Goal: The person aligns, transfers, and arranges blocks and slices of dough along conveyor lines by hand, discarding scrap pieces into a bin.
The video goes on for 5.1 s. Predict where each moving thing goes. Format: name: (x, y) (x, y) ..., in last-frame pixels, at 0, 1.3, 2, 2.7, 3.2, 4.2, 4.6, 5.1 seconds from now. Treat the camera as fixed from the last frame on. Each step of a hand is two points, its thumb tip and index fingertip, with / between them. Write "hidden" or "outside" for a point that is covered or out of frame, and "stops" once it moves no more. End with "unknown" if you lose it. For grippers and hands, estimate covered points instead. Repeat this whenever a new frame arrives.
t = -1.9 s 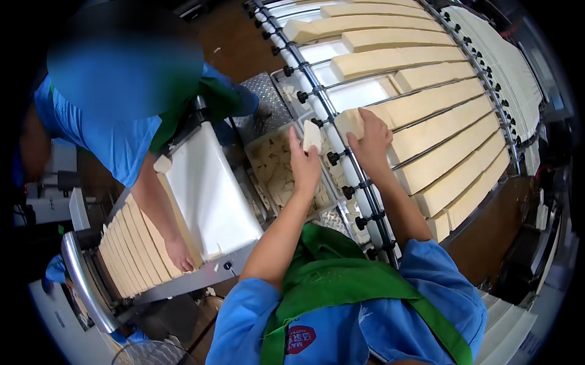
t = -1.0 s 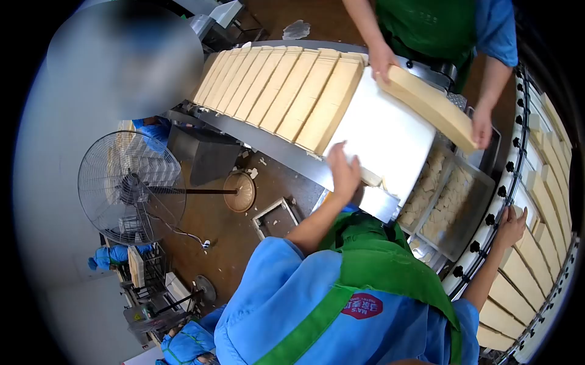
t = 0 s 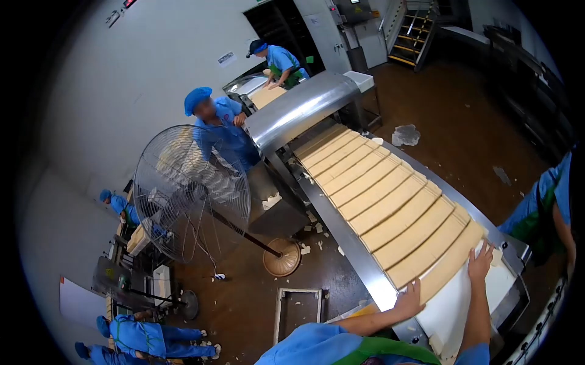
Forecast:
long layered dough block: (450, 263) (484, 315) outside outside (498, 362) (494, 353) hidden hidden
left hand: (423, 304)/(416, 278) (449, 318)/(463, 298) (477, 358)/(501, 346) (478, 363)/(499, 355) (474, 359)/(492, 351) (468, 346)/(486, 335) outside/(496, 352) unknown
right hand: (474, 252)/(487, 240) (513, 316)/(517, 318) unknown

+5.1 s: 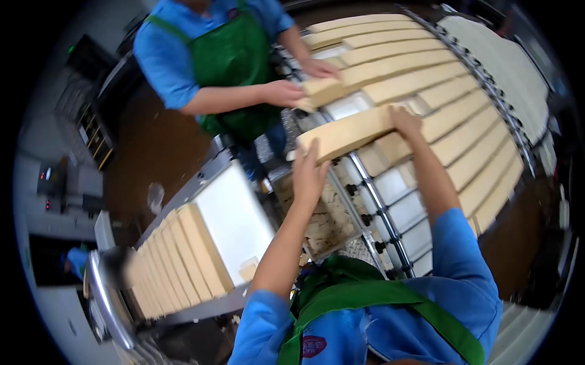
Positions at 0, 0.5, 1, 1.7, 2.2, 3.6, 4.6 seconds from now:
long layered dough block: (347, 133) (368, 123) (389, 133) hidden hidden hidden hidden
long layered dough block: hidden (191, 259) (191, 259) (191, 259) (187, 260) (230, 223) (436, 283)
left hand: (324, 165)/(312, 140) (348, 143)/(348, 129) (299, 204)/(284, 188) (212, 294)/(204, 302) (212, 288)/(199, 290) (233, 262)/(212, 252) (376, 320)/(394, 306)
right hand: (388, 108)/(399, 110) (397, 102)/(407, 98) (351, 131)/(350, 123) (233, 295)/(228, 297) (185, 271)/(178, 264) (232, 189)/(252, 168) (458, 237)/(460, 238)

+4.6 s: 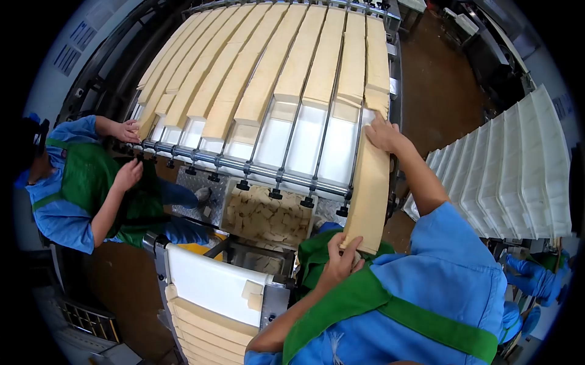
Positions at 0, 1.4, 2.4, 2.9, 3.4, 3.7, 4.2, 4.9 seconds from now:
long layered dough block: (370, 187) (370, 135) (351, 154) stops
long layered dough block: hidden hidden (214, 327) (214, 327) (214, 327) (211, 326) (217, 314) (226, 248)
left hand: (362, 260)/(361, 237) (341, 215)/(333, 184) (260, 337)/(252, 339) (263, 351)/(260, 356) (248, 344)/(244, 352) (244, 338)/(241, 348) (248, 329)/(240, 341) (246, 291)/(218, 291)
right hand: (368, 128)/(374, 126) (369, 202)/(368, 179) (356, 194)/(349, 179) (355, 183)/(362, 160) (263, 271)/(247, 261) (207, 336)/(192, 330) (181, 314)/(169, 301) (227, 178)/(225, 168)

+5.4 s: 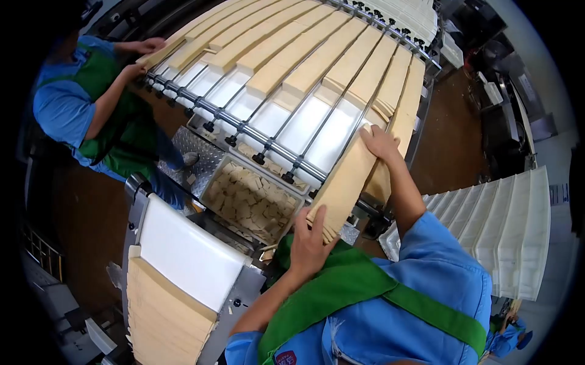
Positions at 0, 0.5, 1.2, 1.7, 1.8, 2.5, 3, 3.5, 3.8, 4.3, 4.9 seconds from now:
long layered dough block: (346, 182) (360, 161) (360, 147) (363, 135) stops
square pale dough slice: hidden hidden (281, 209) (242, 226) (242, 226) (228, 254) (203, 275) (206, 292) (189, 301) (183, 325) (184, 259)
left hand: (335, 236)/(322, 205) (351, 214)/(345, 186) (282, 214)/(268, 205) (245, 230)/(233, 227) (244, 233)/(236, 231) (235, 262)/(236, 272) (218, 280)/(218, 287) (221, 298)/(221, 301) (221, 321)/(210, 321) (213, 331)/(187, 329) (211, 317)/(190, 320)
right hand: (363, 130)/(374, 130) (373, 121)/(377, 113) (348, 186)/(344, 171) (347, 184)/(338, 177) (345, 186)/(338, 177) (342, 185)/(340, 175) (342, 181)/(338, 177) (232, 271)/(227, 269) (186, 307)/(180, 299) (169, 317)/(174, 325) (181, 262)/(172, 250)

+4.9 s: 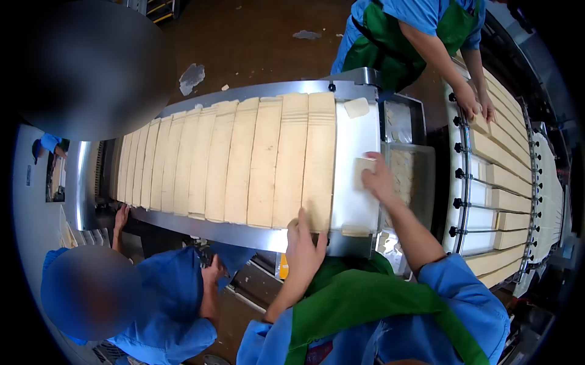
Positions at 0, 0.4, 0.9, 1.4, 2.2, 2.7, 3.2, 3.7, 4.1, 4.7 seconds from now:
long layered dough block: (319, 160) (327, 167) (382, 167) (484, 247) (497, 244) stops
long layered dough block: hidden hidden hidden hidden (313, 166) (313, 166) (315, 164) (400, 174) (474, 219) (485, 220)
left hand: (323, 233)/(298, 209) (331, 231)/(303, 210) (356, 220)/(332, 194) (455, 257)/(474, 233) (436, 226)/(440, 208) (319, 220)/(290, 211) (328, 218)/(297, 204) (363, 211)/(353, 186) (461, 231)/(475, 207) (477, 224)/(487, 208)
right hand: (360, 172)/(364, 156) (310, 113)/(320, 97) (375, 133)/(396, 119) (492, 237)/(490, 244) (468, 231)/(482, 219) (357, 199)/(356, 182) (301, 117)/(315, 100) (418, 151)/(440, 149) (497, 215)/(495, 221) (497, 214)/(503, 212)

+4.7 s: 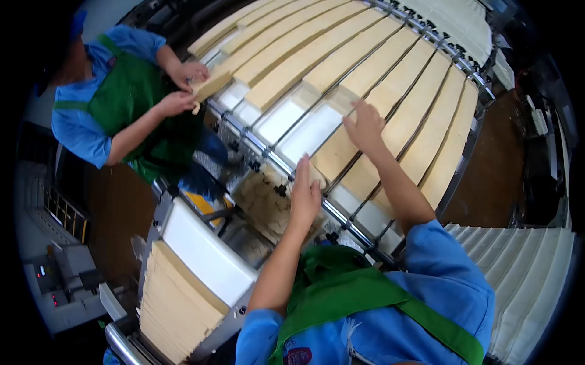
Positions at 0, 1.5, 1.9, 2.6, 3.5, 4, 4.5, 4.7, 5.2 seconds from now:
long layered dough block: (336, 152) (358, 128) (358, 128) (358, 128) (358, 128) hidden hidden hidden hidden
long layered dough block: (187, 278) (187, 278) (205, 266) (236, 206) (302, 135) (306, 127) stops
left hand: (316, 184)/(306, 158) (232, 307)/(215, 315) (225, 305)/(207, 309) (226, 264)/(197, 252) (272, 177)/(263, 153) (245, 245)/(225, 235) (218, 311)/(203, 318) (221, 311)/(208, 318) (214, 305)/(200, 310)
right hand: (346, 123)/(355, 108) (185, 254)/(180, 235) (161, 263)/(157, 247) (232, 168)/(266, 144) (284, 133)/(301, 110) (283, 172)/(294, 149) (266, 196)/(268, 169) (186, 250)/(188, 232) (154, 268)/(146, 250)

